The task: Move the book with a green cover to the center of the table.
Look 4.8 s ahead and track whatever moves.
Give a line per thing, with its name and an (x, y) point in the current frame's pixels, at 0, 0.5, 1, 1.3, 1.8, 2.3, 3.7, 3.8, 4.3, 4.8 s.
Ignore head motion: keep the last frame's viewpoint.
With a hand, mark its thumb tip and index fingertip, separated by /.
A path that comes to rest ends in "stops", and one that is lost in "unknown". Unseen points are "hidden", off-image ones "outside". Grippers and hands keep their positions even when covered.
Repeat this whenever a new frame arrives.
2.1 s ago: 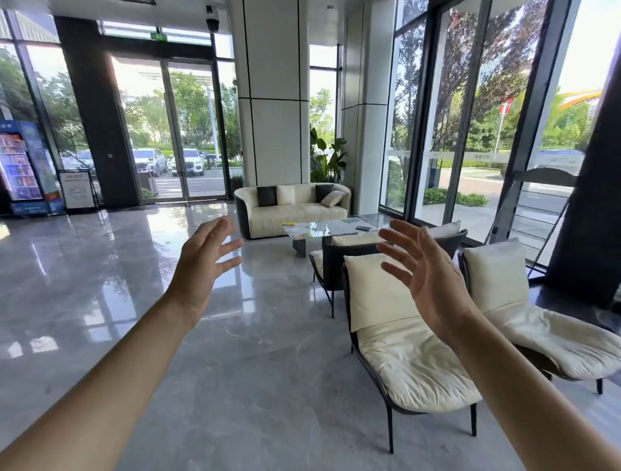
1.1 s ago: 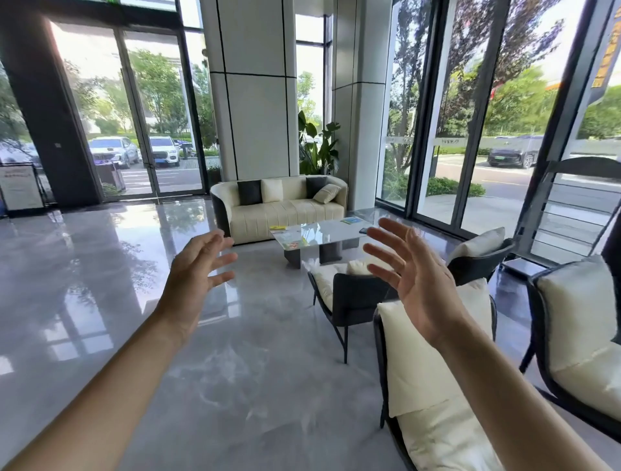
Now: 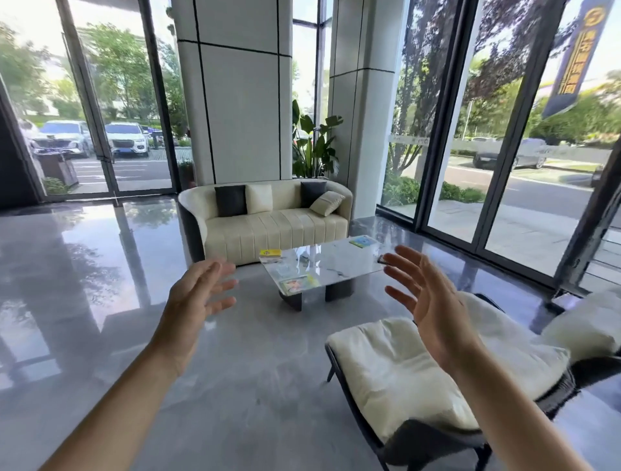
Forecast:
green magazine with children and snowman cover: (299, 284) (299, 284) (299, 284) (299, 284) (299, 284) (299, 284) (307, 275) (310, 268) (332, 243) (335, 237)
left hand: (218, 258)/(230, 257) (244, 195)/(246, 199) (256, 186)/(262, 191) (274, 188)/(278, 193) (296, 199)/(298, 202) (298, 237)/(300, 243) (301, 268)/(302, 268) (303, 262)/(305, 262) (323, 239)/(326, 238) (325, 233)/(327, 231)
right hand: (418, 257)/(391, 246) (335, 191)/(328, 191) (310, 179)/(309, 182) (318, 184)/(316, 186) (327, 188)/(328, 195) (320, 230)/(320, 238) (319, 274)/(319, 273) (323, 267)/(322, 266) (343, 238)/(342, 237) (343, 230)/(342, 228)

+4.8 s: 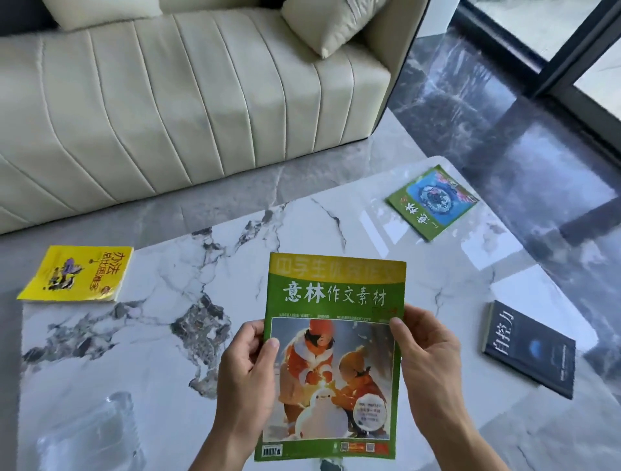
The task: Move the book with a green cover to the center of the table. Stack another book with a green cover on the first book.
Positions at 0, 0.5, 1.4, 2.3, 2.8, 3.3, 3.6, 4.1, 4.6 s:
green magazine with children and snowman cover: (332, 356) (310, 319) (296, 331) stops
green magazine with blue swirl cover: (432, 202) (432, 202) (432, 202) (430, 209) (420, 224) (396, 230) (399, 235) (348, 253) (308, 324)
left hand: (270, 336)/(284, 326) (261, 318)/(268, 309) (352, 233)/(347, 238) (425, 220)/(421, 214) (404, 218)/(382, 208) (394, 229)/(378, 225) (403, 241)/(401, 238) (346, 268)/(345, 253) (271, 347)/(272, 331)
right hand: (391, 314)/(382, 306) (339, 270)/(328, 268) (413, 233)/(419, 225) (462, 204)/(474, 198) (444, 245)/(451, 244) (431, 213)/(434, 212) (430, 233)/(433, 229) (387, 239)/(383, 240) (343, 305)/(337, 301)

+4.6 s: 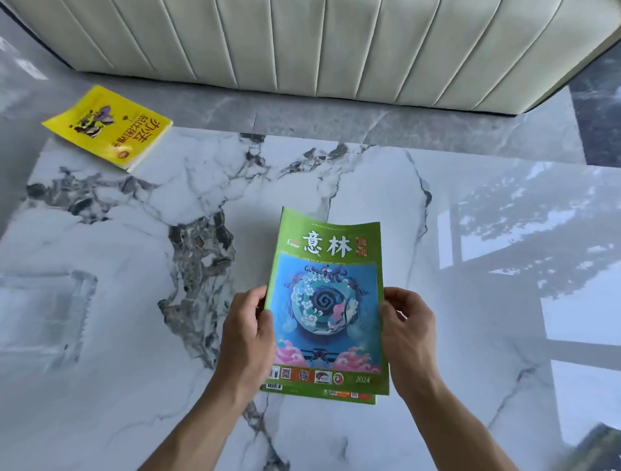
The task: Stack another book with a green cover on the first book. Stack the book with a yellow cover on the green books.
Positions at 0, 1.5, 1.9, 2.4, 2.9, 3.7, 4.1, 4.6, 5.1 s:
green magazine with blue swirl cover: (327, 304) (357, 309) stops
yellow book with cartoon cover: (108, 126) (108, 126) (108, 126) (126, 131) (164, 180) (220, 282) (228, 287) (278, 282) (321, 336)
left hand: (264, 312)/(274, 292) outside (32, 164)/(41, 156) (62, 125)/(56, 115) (86, 190)/(102, 187) (170, 294)/(162, 288) (187, 288)/(185, 282) (230, 298)/(231, 284) (276, 351)/(278, 336)
right hand: (384, 308)/(378, 299) (149, 179)/(157, 164) (116, 165)/(147, 157) (108, 143)/(109, 136) (165, 180)/(167, 184) (248, 259)/(282, 235) (242, 282)/(253, 283) (311, 287)/(304, 286) (359, 339)/(356, 332)

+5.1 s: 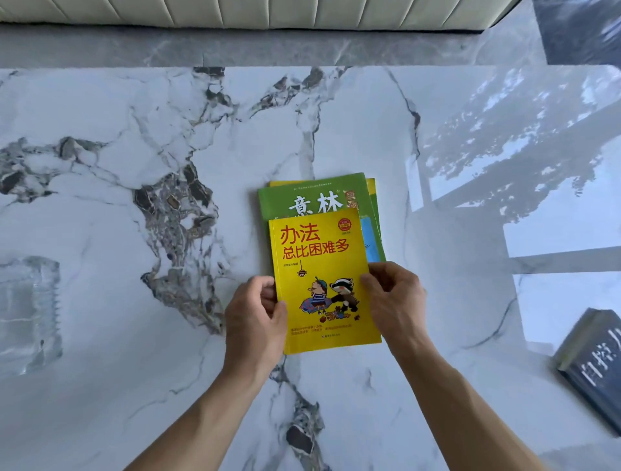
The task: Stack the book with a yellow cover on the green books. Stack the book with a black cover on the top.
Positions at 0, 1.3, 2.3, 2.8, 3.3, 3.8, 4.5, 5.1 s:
green magazine with blue swirl cover: (325, 209) (325, 209) (325, 209) (325, 209) (325, 209) (325, 209) (327, 195) (315, 152)
yellow book with cartoon cover: (323, 282) (276, 251) (276, 251) (276, 251) (276, 251) (276, 251) (278, 342) (261, 322)
black book with blue circle cover: (595, 367) (595, 367) (535, 358) (487, 334) (351, 269) (324, 276) (319, 280) (313, 253)
left hand: (283, 302)/(283, 286) (535, 297)/(497, 263) outside/(616, 396) (596, 357)/(584, 339) (333, 281)/(318, 259) (286, 276)/(281, 255) (306, 265)/(287, 256) (295, 255)/(283, 214)
right hand: (366, 274)/(362, 268) outside outside outside (434, 266)/(422, 254) (374, 258)/(362, 254) (360, 262)/(377, 258) (354, 237)/(362, 231)

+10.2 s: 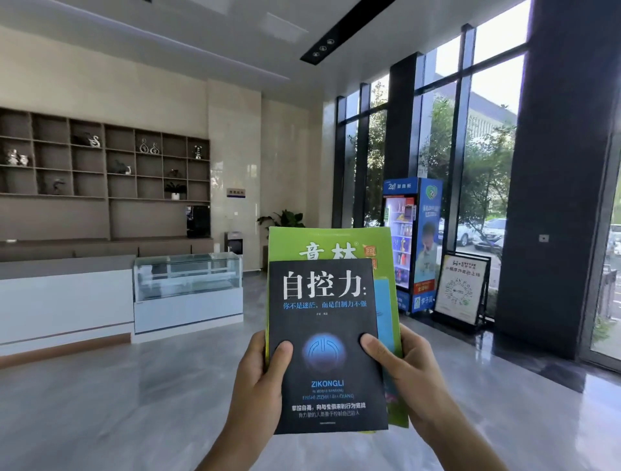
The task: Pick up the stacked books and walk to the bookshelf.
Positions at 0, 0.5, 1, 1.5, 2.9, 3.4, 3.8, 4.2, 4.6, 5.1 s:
green magazine with blue swirl cover: (332, 248) (304, 228) (297, 225) (291, 215) (276, 211) (264, 210) (254, 210) (246, 209) (235, 207) (216, 207)
black book with blue circle cover: (326, 345) (302, 269) (295, 249) (290, 233) (275, 222) (263, 219) (255, 218) (246, 217) (236, 215) (217, 214)
left hand: (289, 341)/(294, 337) (287, 267)/(289, 266) (286, 248)/(287, 248) (282, 232)/(283, 232) (270, 221)/(271, 220) (260, 219)/(260, 218) (252, 218)/(253, 218) (244, 217)/(244, 217) (233, 215)/(233, 214) (215, 214)/(214, 214)
right hand: (364, 336)/(362, 330) (318, 262)/(318, 261) (306, 246)/(305, 246) (296, 232)/(295, 232) (279, 221)/(278, 221) (267, 219)/(267, 219) (258, 218)/(258, 219) (249, 217)/(249, 217) (238, 214)/(238, 214) (219, 214)/(218, 213)

